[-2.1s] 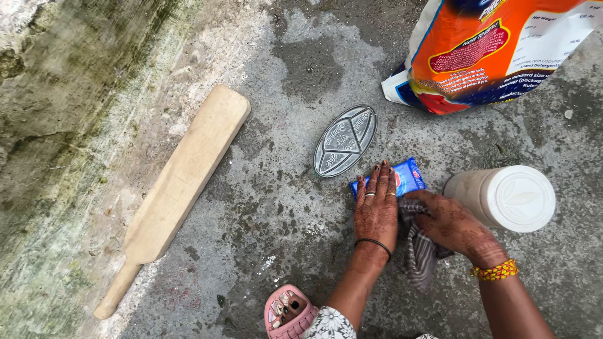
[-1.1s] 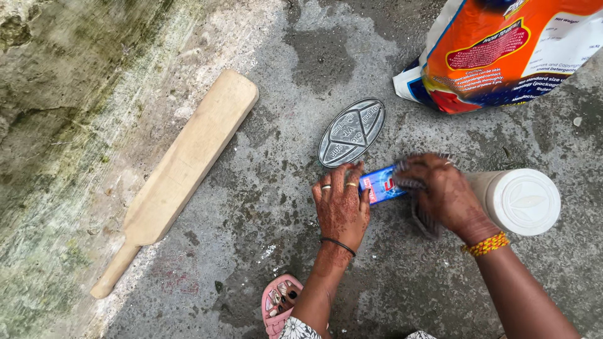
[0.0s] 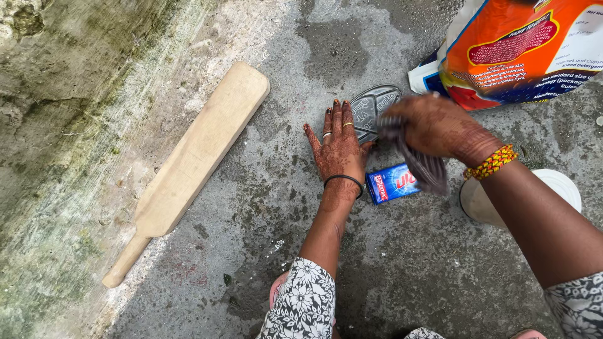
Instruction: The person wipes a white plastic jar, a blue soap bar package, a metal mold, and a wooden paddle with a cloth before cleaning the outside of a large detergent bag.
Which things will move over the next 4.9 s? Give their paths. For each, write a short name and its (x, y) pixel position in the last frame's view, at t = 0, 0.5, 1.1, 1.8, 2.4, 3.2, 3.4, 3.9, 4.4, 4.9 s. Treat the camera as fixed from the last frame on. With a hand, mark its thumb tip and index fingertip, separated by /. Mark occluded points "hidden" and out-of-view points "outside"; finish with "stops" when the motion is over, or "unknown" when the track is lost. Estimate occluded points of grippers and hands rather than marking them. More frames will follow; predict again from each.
checkered cloth: (415, 151) (383, 168) (383, 141) (406, 128) (390, 132) (393, 129) (384, 107) (398, 138) (418, 176) (379, 164)
oval metal mold: (366, 117) (368, 116) (368, 115) (370, 119) (369, 113) (368, 108) (369, 106) (375, 106) (368, 112) (368, 112)
left hand: (370, 145)/(345, 101) (349, 135)/(343, 104) (358, 155)/(344, 104) (370, 153)/(344, 107) (354, 139)/(344, 101) (355, 132)/(346, 102) (356, 127)/(346, 99) (356, 127)/(348, 93) (362, 142)/(343, 97) (347, 132)/(344, 93)
right hand: (398, 130)/(381, 118) (387, 153)/(363, 135) (369, 157)/(362, 144) (407, 132)/(393, 120) (400, 115)/(377, 92) (401, 121)/(382, 94) (381, 117)/(364, 98) (400, 129)/(376, 108) (413, 153)/(375, 144) (393, 156)/(365, 129)

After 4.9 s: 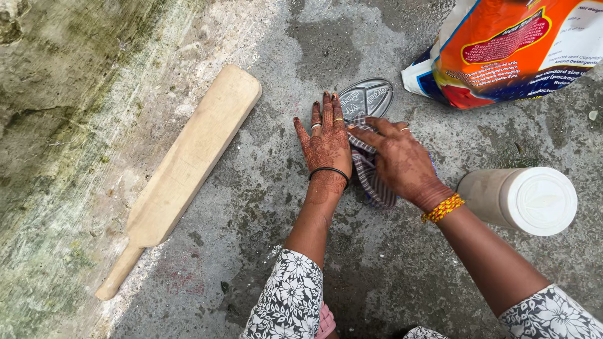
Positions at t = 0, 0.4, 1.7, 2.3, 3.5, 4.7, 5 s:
checkered cloth: (371, 162) (359, 149) (395, 144) (422, 183) (447, 162) (346, 182) (296, 194)
wooden paddle: (187, 169) (187, 169) (341, 162) (365, 189) (370, 182) (357, 164) (357, 166)
left hand: (339, 130)/(333, 91) (334, 144)/(316, 104) (374, 176)/(371, 112) (400, 191)/(402, 146) (410, 197)/(385, 149) (323, 180)/(302, 155) (259, 177)/(258, 157)
right hand: (385, 153)/(356, 128) (370, 137)/(342, 103) (415, 147)/(393, 109) (437, 181)/(423, 142) (458, 139)/(455, 107) (348, 183)/(334, 157) (281, 198)/(270, 180)

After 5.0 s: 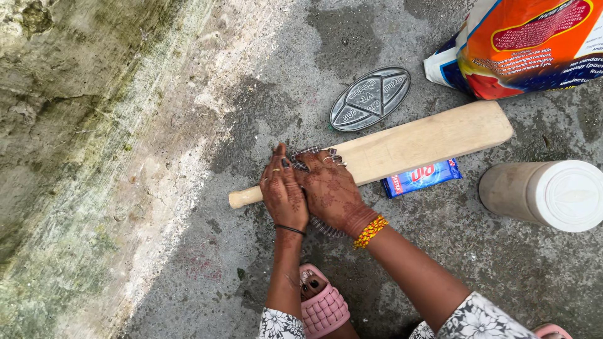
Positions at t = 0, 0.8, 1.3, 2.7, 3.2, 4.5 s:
checkered cloth: (320, 181) (477, 133) (491, 150) (421, 153) (366, 158) (395, 138)
left hand: (284, 163)/(283, 144) (459, 158)/(461, 122) (458, 157)/(462, 120) (394, 182)/(376, 140) (357, 191)/(332, 149) (350, 139)/(340, 140)
right hand: (305, 184)/(294, 166) (475, 132)/(470, 106) (495, 138)/(490, 110) (421, 158)/(403, 134) (360, 178)/(347, 150) (399, 167)/(372, 139)

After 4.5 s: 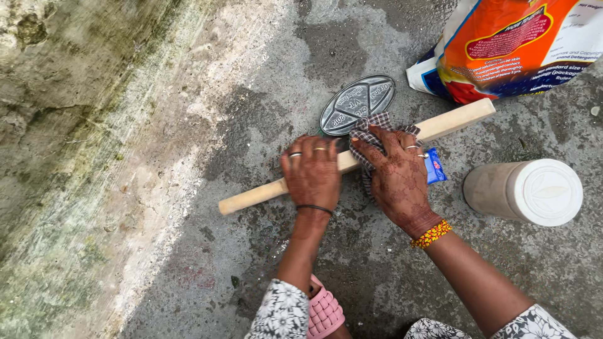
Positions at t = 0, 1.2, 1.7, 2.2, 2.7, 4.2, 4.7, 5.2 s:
checkered cloth: (375, 141) (429, 139) (391, 154) (343, 159) (326, 167) (409, 166) (399, 178) (407, 158)
left hand: (333, 144)/(323, 145) (413, 151)/(398, 128) (373, 164)/(363, 136) (328, 185)/(309, 154) (326, 189)/(306, 150) (379, 178)/(369, 139) stops
right hand: (380, 169)/(353, 143) (443, 156)/(424, 122) (399, 178)/(379, 143) (349, 186)/(326, 160) (326, 197)/(306, 176) (416, 176)/(399, 150) (407, 192)/(390, 163) (407, 162)/(399, 135)

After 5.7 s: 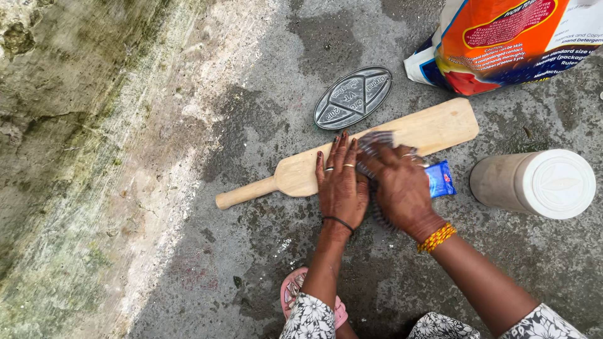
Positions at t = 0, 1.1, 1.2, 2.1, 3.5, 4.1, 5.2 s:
checkered cloth: (377, 165) (323, 159) (329, 165) (447, 150) (390, 177) (426, 144) (445, 155)
left hand: (363, 178)/(353, 139) (302, 163)/(295, 142) (312, 163)/(305, 140) (427, 161)/(410, 130) (354, 169)/(340, 149) (402, 179)/(393, 132) (418, 176)/(399, 136)
right hand: (385, 170)/(368, 146) (321, 198)/(303, 181) (338, 206)/(317, 198) (459, 160)/(438, 123) (409, 179)/(389, 181) (422, 164)/(407, 127) (442, 164)/(435, 134)

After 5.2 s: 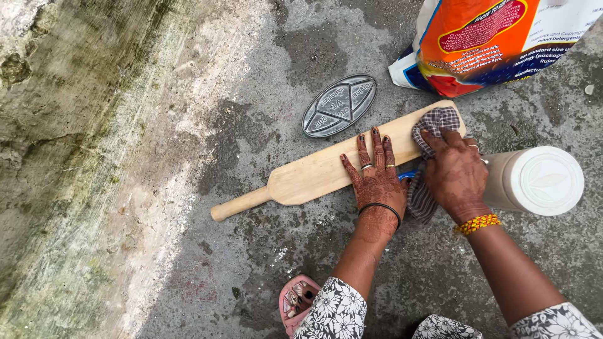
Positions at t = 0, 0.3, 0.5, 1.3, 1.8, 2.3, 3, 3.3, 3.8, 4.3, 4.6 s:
checkered cloth: (431, 155) (422, 169) (427, 158) (438, 161) (406, 167) (405, 163) (398, 190) (405, 190) (426, 175) (393, 176) (389, 186)
left hand: (406, 177)/(385, 139) (407, 180)/(383, 140) (397, 173)/(384, 135) (404, 181)/(376, 139) (357, 177)/(345, 141) (339, 187)/(329, 149) (320, 175)/(313, 151) (360, 190)/(349, 152) (366, 193)/(348, 153) (365, 188)/(350, 148) (364, 183)/(350, 147)
right hand: (429, 164)/(419, 135) (420, 177)/(414, 150) (406, 157)/(418, 123) (441, 162)/(422, 128) (411, 167)/(392, 134) (404, 160)/(394, 126) (408, 188)/(376, 173) (411, 182)/(388, 152) (436, 160)/(423, 121) (394, 179)/(365, 146) (390, 176)/(365, 144)

